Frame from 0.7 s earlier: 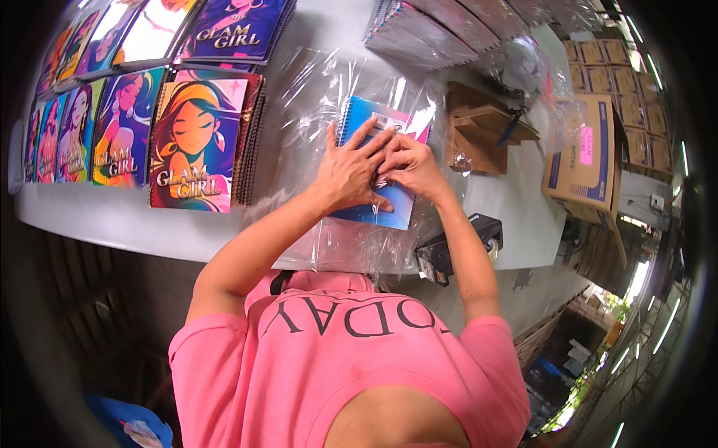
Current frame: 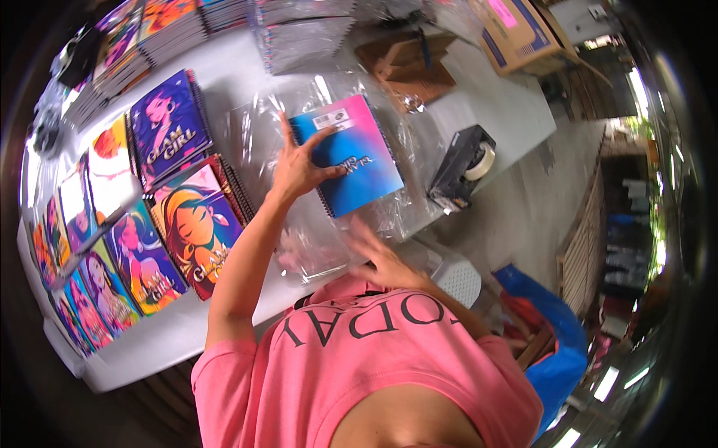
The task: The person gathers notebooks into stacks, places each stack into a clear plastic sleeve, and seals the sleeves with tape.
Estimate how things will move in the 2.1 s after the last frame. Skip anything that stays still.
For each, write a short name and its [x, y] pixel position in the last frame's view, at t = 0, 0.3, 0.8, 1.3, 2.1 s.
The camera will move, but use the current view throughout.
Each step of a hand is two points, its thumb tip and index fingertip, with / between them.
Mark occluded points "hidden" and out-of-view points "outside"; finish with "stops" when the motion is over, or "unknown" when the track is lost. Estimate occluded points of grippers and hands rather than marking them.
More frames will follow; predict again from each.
left hand: [341, 173]/[329, 127] [340, 173]/[327, 128] [340, 171]/[328, 126] [342, 174]/[329, 126] [337, 170]/[279, 143]
right hand: [356, 263]/[349, 229] [475, 206]/[477, 205] [459, 214]/[454, 207] [392, 168]/[391, 170] [370, 149]/[375, 112]

